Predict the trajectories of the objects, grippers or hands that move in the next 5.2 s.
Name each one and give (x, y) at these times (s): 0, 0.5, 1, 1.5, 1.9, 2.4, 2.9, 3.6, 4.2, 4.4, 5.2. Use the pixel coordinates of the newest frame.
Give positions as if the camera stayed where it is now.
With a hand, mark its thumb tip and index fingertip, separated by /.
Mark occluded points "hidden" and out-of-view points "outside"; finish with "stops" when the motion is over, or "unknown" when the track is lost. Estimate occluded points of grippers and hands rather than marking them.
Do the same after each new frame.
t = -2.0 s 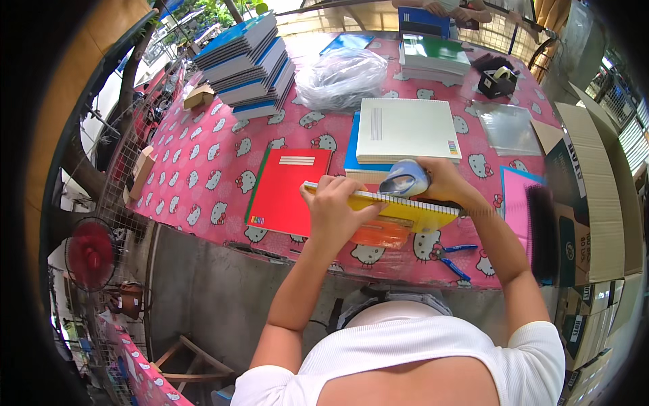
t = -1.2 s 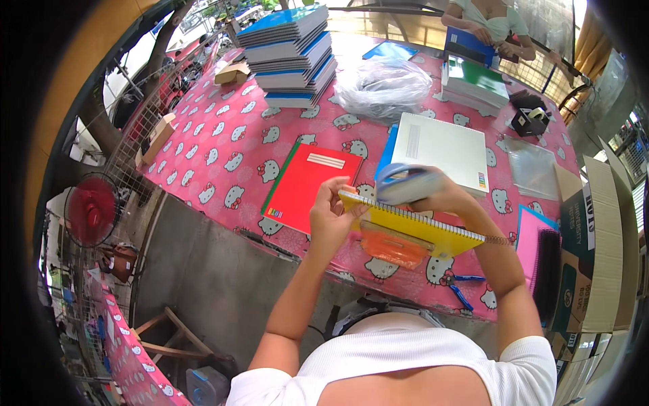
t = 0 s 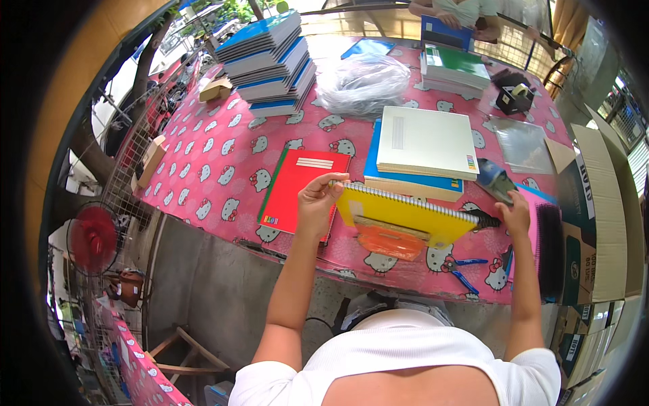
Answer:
yellow notebook: (404, 214) (439, 214) (473, 219) (380, 177) (298, 197) stops
white notebook: (427, 140) (427, 140) (427, 140) (427, 140) (427, 140) (428, 140) (431, 139) (424, 135) (414, 199) (411, 203) (393, 211)
blue-handled pliers: (460, 271) (493, 270) (467, 251) (474, 252) (470, 263) stops
orange and wood notebook holder: (391, 240) (391, 240) (391, 240) (391, 240) (391, 240) (407, 240) (407, 231) (415, 237) stops
black spiral coil: (411, 201) (453, 197) (482, 205) (372, 129) (268, 183) (269, 180) (269, 180) hidden hidden hidden hidden
left hand: (341, 182)/(343, 173) (403, 194)/(395, 180) (444, 214)/(452, 205) (285, 156)/(282, 156) (250, 204)/(248, 209) (389, 253)/(397, 220) (398, 228)/(410, 199) (375, 126)/(367, 110) (359, 189)/(346, 159) (421, 203)/(407, 151) (450, 224)/(450, 213)
right hand: (500, 204)/(510, 190) (486, 283)/(496, 265) (464, 266)/(476, 235) (470, 261)/(477, 244) (418, 184)/(411, 170) (388, 169)/(375, 162) (388, 152)/(376, 144) (466, 152)/(479, 132) (446, 236)/(448, 225) (431, 244)/(432, 235) (492, 234)/(493, 219)

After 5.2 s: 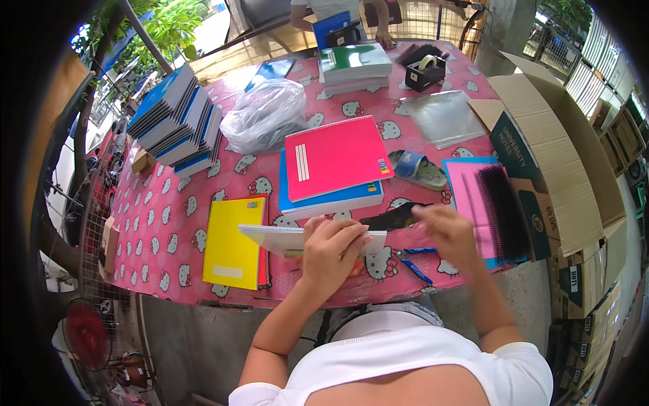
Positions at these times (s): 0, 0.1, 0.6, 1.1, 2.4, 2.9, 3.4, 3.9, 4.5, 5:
white notebook: (309, 242) (309, 242) (308, 246) (307, 249) (304, 251) (303, 254) (306, 252) (316, 247) (311, 251) (308, 248)
blue and grey slipper: (417, 170) (417, 170) (417, 170) (417, 170) (417, 170) (438, 136) (398, 197) (392, 189) (332, 199) (319, 180)
black spiral coil: (431, 221) (416, 233) (419, 233) (418, 231) (404, 241) (408, 247) (410, 248) (376, 235) (357, 234) (346, 231)
left hand: (366, 239)/(363, 228) (369, 239)/(364, 228) (370, 243)/(366, 234) (371, 245)/(367, 234) (364, 249)/(365, 236) (359, 256)/(349, 243) (361, 254)/(350, 243) (327, 243)/(311, 233) (308, 246)/(292, 236) (277, 239)/(257, 226)
right hand: (424, 229)/(418, 214) (411, 241)/(407, 225) (410, 240)/(404, 229) (407, 240)/(391, 228) (381, 240)/(381, 234) (434, 164)/(441, 152) (405, 226)/(393, 200) (382, 223)/(364, 200) (347, 219)/(331, 198) (317, 220)/(296, 203)

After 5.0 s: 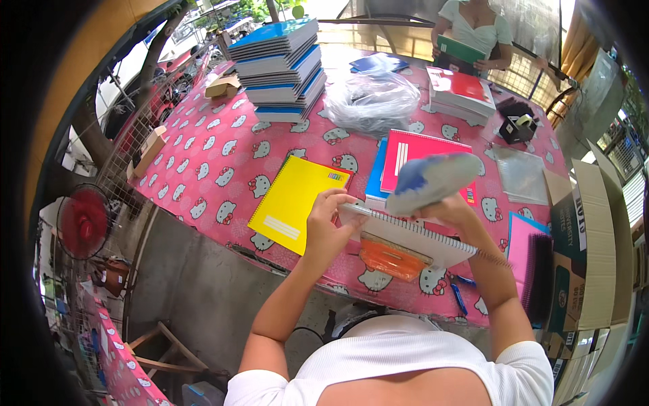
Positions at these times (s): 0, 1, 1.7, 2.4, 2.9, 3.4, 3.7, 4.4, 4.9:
white notebook: (404, 238) (407, 233) (485, 251) (355, 181) (280, 187) (295, 206) stops
pink notebook: (426, 159) (426, 159) (426, 159) (426, 159) (426, 159) (435, 170) (433, 168) (433, 157) (428, 160)
blue and grey slipper: (431, 183) (496, 209) stops
blue-handled pliers: (457, 288) (457, 288) (476, 275) (454, 291) stops
black spiral coil: (436, 236) (411, 226) (484, 235) (360, 150) (306, 204) (325, 222) stops
left hand: (364, 217)/(350, 197) (345, 201)/(346, 189) (460, 242)/(463, 232) (244, 147)/(240, 145) (331, 136)/(329, 125) (382, 249)/(393, 212) (385, 256)/(413, 231) (395, 148)/(389, 124) (386, 160)/(384, 150)
right hand: (409, 216)/(397, 193) (483, 244)/(499, 230) (465, 287)/(486, 260) (446, 296)/(459, 280) (405, 194)/(398, 184) (396, 188)/(383, 181) (392, 187)/(381, 180) (470, 177)/(486, 152) (463, 209)/(468, 194)

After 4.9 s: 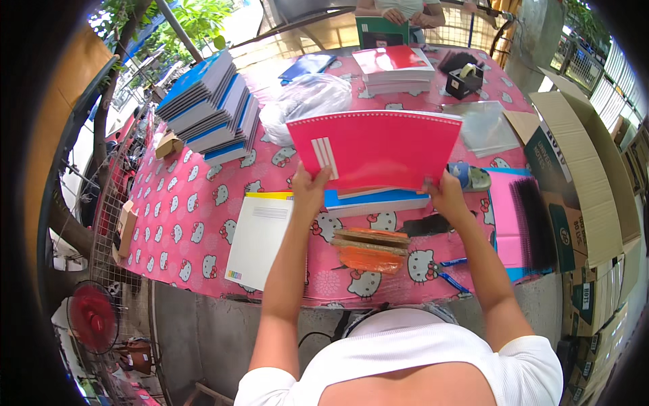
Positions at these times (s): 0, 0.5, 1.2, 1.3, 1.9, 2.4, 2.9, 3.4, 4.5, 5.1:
pink notebook: (375, 151) (374, 235) (365, 232) (364, 232) (362, 231) (365, 231) (364, 231) (363, 233) (366, 236) (373, 233)
blue and grey slipper: (467, 178) (467, 178) (467, 178) (467, 178) (467, 178) (467, 178) (467, 178) (467, 178) (485, 206) (416, 204)
black spiral coil: hidden hidden (527, 190) (520, 192) (461, 236) (457, 235) (462, 241) (456, 241) (448, 244) (443, 234)
left hand: (331, 169)/(325, 160) (347, 218)/(319, 182) (416, 236)/(414, 228) (419, 234)/(416, 228) (420, 237)/(416, 229) (423, 242)/(423, 230) (420, 240)/(415, 228) (418, 242)/(414, 231) (411, 246)/(401, 236) (385, 240)/(375, 221)
right hand: (428, 187)/(428, 171) (415, 253)/(416, 243) (523, 198)/(525, 194) (514, 201)/(511, 191) (454, 239)/(452, 227) (452, 239)/(441, 230) (453, 242)/(447, 226) (433, 243)/(438, 232) (448, 228)/(447, 200) (429, 219)/(423, 197)

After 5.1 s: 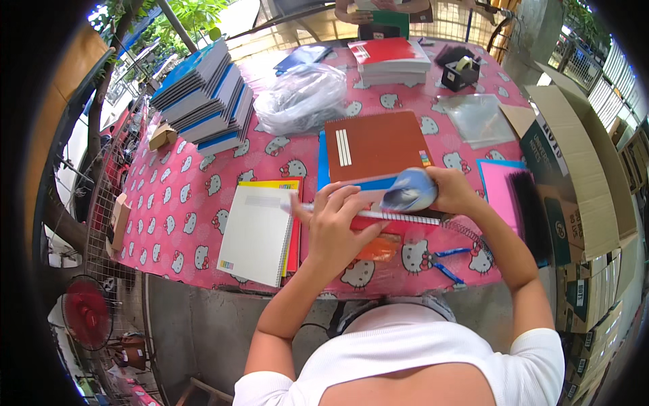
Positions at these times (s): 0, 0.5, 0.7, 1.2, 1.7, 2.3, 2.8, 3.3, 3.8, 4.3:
pink notebook: (365, 220) (363, 219) (358, 222) (357, 221) (352, 220) (355, 221) (407, 219) (400, 221) (252, 234) (257, 226)
blue and grey slipper: (409, 192) (408, 165) (386, 166) (358, 175) (335, 184) (463, 164) stops
blue-handled pliers: (443, 263) (443, 263) (443, 263) (443, 263) (443, 263) (443, 263) (432, 252) (402, 252) (442, 258) (442, 258)
black spiral coil: (436, 222) (423, 213) (414, 223) (390, 211) (365, 212) (361, 204) (418, 195) (409, 197) (284, 234) hidden
left hand: (378, 228)/(367, 208) (356, 221)/(340, 207) (348, 224)/(334, 209) (316, 213)/(301, 196) (293, 213)/(282, 197) (288, 204)/(286, 193) (393, 207)/(384, 205) (364, 208)/(357, 206) (212, 254)/(207, 259) (305, 176)/(293, 166)
right hand: (422, 207)/(416, 185) (401, 203)/(391, 177) (389, 197)/(376, 177) (363, 198)/(344, 177) (356, 191)/(348, 172) (445, 258)/(453, 231) (433, 268)/(445, 233) (416, 266)/(407, 245) (402, 180)/(410, 164) (420, 147)/(429, 142)

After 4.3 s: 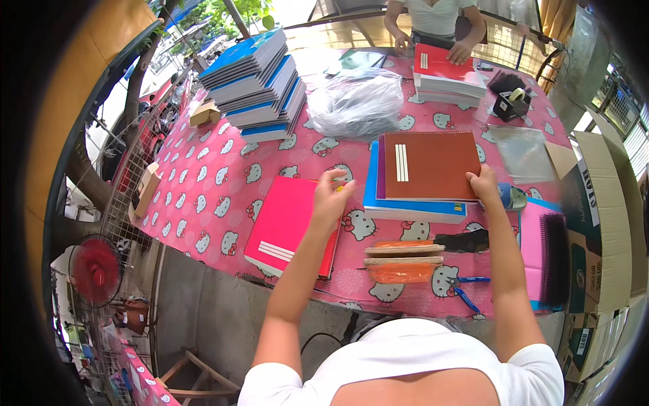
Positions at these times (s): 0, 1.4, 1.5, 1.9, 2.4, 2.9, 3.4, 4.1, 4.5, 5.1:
brown notebook: (432, 166) (406, 244) (410, 251) (406, 251) (405, 251) (403, 250) (401, 254) (400, 255) (397, 260) (401, 256)
blue and grey slipper: (511, 197) (511, 197) (511, 197) (511, 197) (511, 197) (511, 197) (511, 197) (511, 197) (511, 197) (518, 169)
black spiral coil: hidden hidden hidden (547, 224) (493, 263) (493, 269) (489, 274) (488, 275) (476, 279) (491, 277)
left hand: (352, 184)/(341, 172) (391, 238)/(350, 195) (433, 263)/(423, 216) (459, 258)/(461, 244) (459, 263)/(457, 255) (459, 269)/(459, 259) (453, 273)/(455, 262) (452, 269)/(459, 251) (451, 275)/(456, 254) (446, 271)/(441, 259)
right hand: (464, 173)/(474, 169) (437, 262)/(442, 253) (433, 270)/(437, 264) (541, 233)/(545, 231) (488, 273)/(490, 254) (489, 271)/(489, 259) (477, 276)/(482, 265) (470, 268)/(475, 262) (460, 272)/(469, 266) (503, 197)/(512, 182)

